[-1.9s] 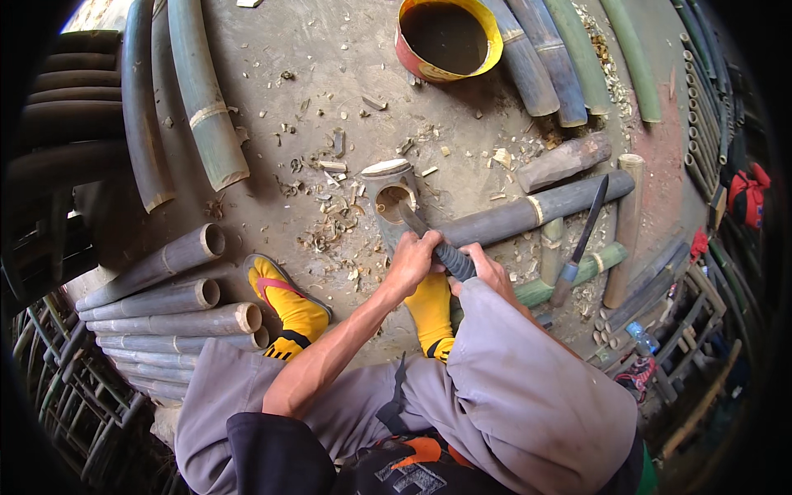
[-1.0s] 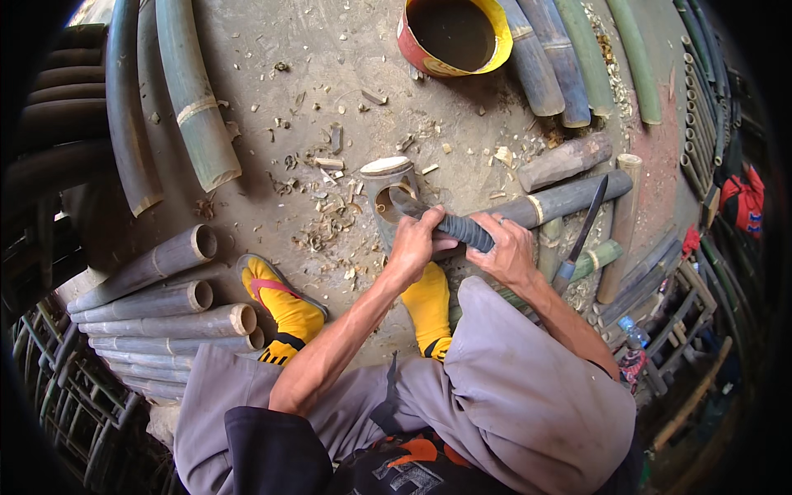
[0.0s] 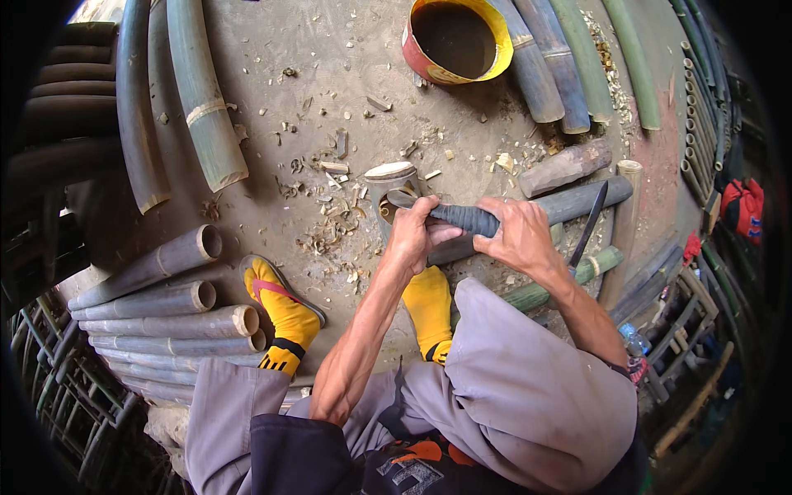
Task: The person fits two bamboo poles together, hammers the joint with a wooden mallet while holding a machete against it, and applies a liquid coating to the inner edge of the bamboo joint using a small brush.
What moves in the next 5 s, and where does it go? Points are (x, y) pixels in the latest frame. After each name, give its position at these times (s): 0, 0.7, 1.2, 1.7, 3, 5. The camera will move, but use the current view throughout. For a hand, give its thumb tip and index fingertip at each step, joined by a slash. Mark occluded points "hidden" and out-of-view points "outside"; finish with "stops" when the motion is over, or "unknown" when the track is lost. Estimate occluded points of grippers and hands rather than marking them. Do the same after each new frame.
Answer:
curved knife with grey wrapped handle: (448, 215) (470, 232) (479, 196) (463, 223) (460, 230) (418, 162)
left hand: (433, 196)/(448, 208) (485, 294)/(480, 224) (423, 248)/(412, 222) (420, 250)/(411, 225) (449, 219)/(464, 215) (405, 183)/(423, 166)
right hand: (480, 239)/(484, 212) (477, 268)/(477, 238) (476, 238)/(477, 214) (463, 256)/(471, 229) (499, 246)/(466, 213) (440, 157)/(436, 145)

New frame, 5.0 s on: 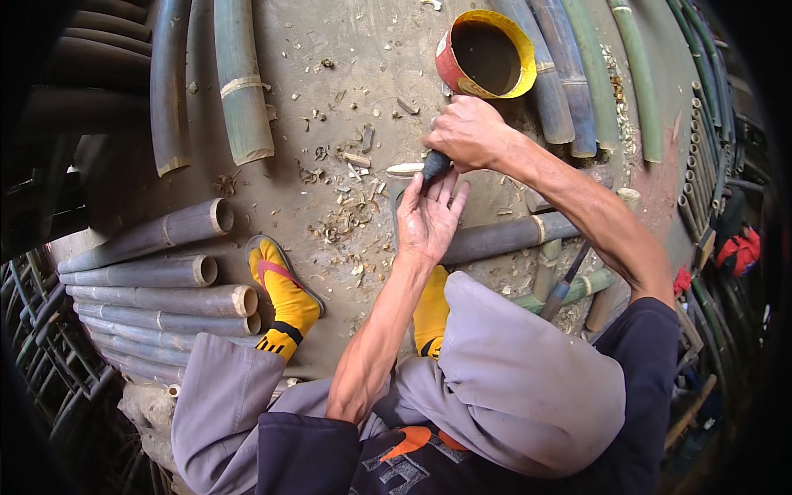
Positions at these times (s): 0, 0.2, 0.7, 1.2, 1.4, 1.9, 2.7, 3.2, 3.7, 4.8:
curved knife with grey wrapped handle: (434, 165) (457, 224) (404, 257) (342, 232) (351, 196) (348, 240) (355, 262) (406, 275) (355, 212) (360, 219)
left hand: (422, 182)/(439, 169) (493, 271)/(476, 230) (407, 304)/(398, 288) (328, 251)/(320, 233) (323, 201)/(325, 188) (320, 248)/(321, 232) (336, 281)/(332, 262) (407, 306)/(392, 296) (317, 221)/(323, 203) (355, 253)/(339, 230)
right hand: (454, 162)/(452, 151) (470, 255)/(471, 232) (405, 280)/(389, 273) (349, 238)/(328, 222) (360, 214)/(348, 182) (353, 254)/(339, 228) (370, 272)/(348, 253) (407, 289)/(392, 291) (362, 221)/(344, 192) (438, 230)/(461, 174)

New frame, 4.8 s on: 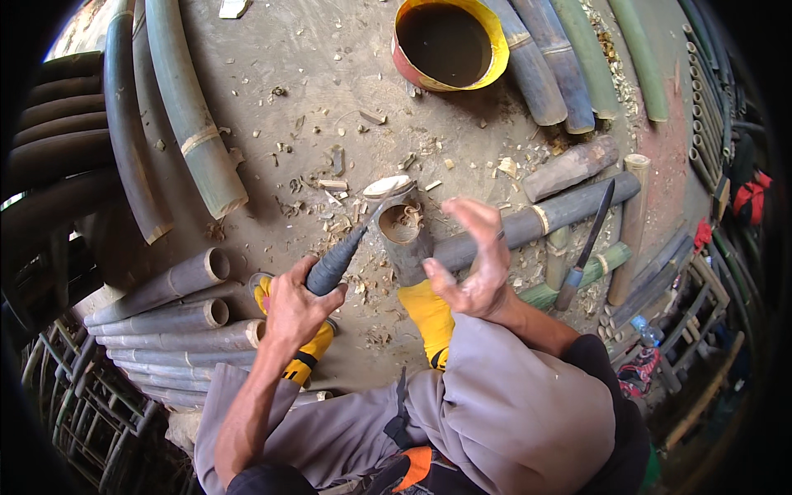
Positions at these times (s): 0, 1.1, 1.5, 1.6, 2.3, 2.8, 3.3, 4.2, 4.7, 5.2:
curved knife with grey wrapped handle: (345, 250) (417, 214) (448, 229) (445, 219) (444, 220) (453, 234) (441, 236) (445, 224) (419, 187) (429, 209)
left hand: (345, 288)/(327, 264) (400, 212)/(412, 195) (437, 211)/(450, 219) (425, 209)/(441, 208) (427, 210)/(445, 211) (445, 219)/(454, 231) (425, 224)/(441, 217) (435, 209)/(451, 206) (390, 211)/(407, 188) (456, 273)/(440, 244)
right hand: (420, 262)/(434, 200) (439, 203)/(434, 196) (473, 251)/(473, 229) (473, 231)/(469, 212) (472, 235)/(468, 214) (472, 256)/(467, 224) (465, 238)/(453, 218) (471, 233)/(456, 207) (414, 206)/(422, 198) (449, 264)/(453, 219)

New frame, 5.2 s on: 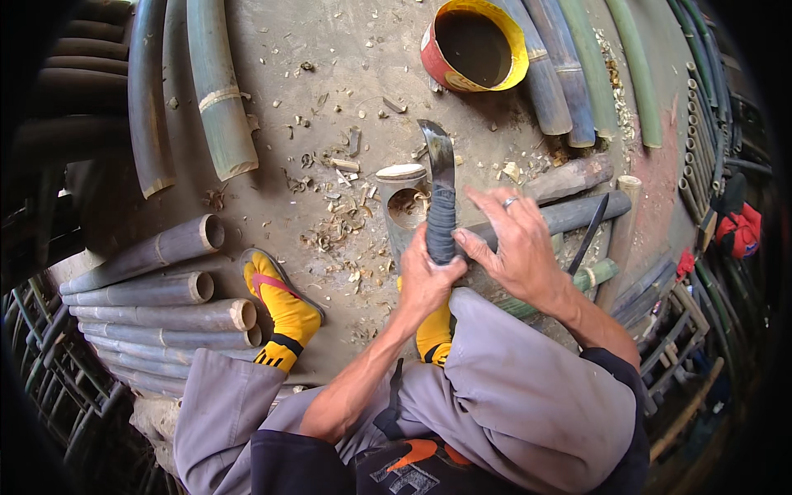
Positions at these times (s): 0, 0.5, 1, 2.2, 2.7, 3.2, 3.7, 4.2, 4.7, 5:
curved knife with grey wrapped handle: (442, 198) (376, 254) (356, 198) (344, 234) (365, 263) (416, 282) (482, 224) (492, 231) stops
left hand: (462, 263)/(448, 234) (372, 286)/(358, 273) (320, 198)/(327, 184) (310, 239)/(315, 225) (346, 294)/(338, 275) (412, 319)/(397, 306) (466, 291)/(456, 266) (425, 213)/(414, 194) (406, 225)/(403, 211) (419, 227)/(411, 207)
right hand: (465, 246)/(471, 204) (370, 272)/(359, 265) (360, 216)/(357, 180) (350, 247)/(340, 220) (371, 273)/(353, 258) (413, 303)/(400, 292) (469, 256)/(473, 236) (480, 244)/(492, 235) stops

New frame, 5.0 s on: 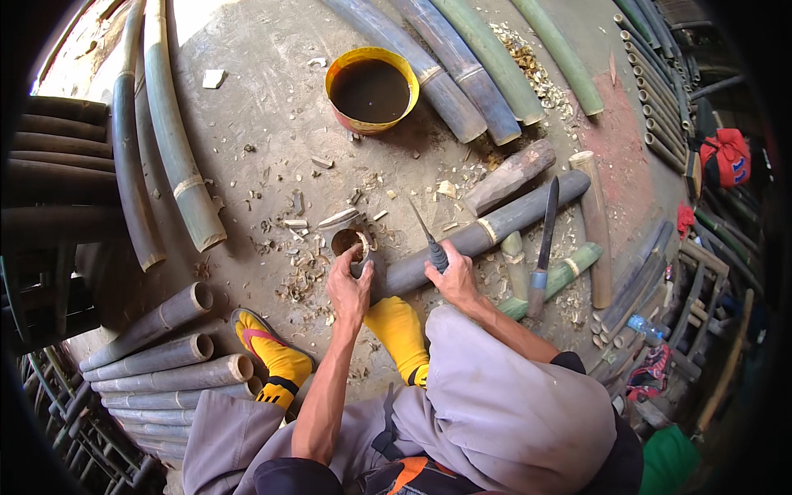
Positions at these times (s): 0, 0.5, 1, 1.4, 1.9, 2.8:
curved knife with grey wrapped handle: (434, 249) (436, 251) (437, 249) (437, 251) (438, 252) (408, 121)
left hand: (370, 264)/(359, 249) (370, 262)/(362, 255) (371, 262)/(362, 257) (368, 252)/(361, 249) (341, 253)/(339, 250) (384, 285)/(381, 272)
right hand: (428, 263)/(438, 253) (429, 266)/(439, 255) (429, 264)/(440, 255) (430, 265)/(441, 256) (430, 265)/(441, 253) (407, 143)/(414, 122)

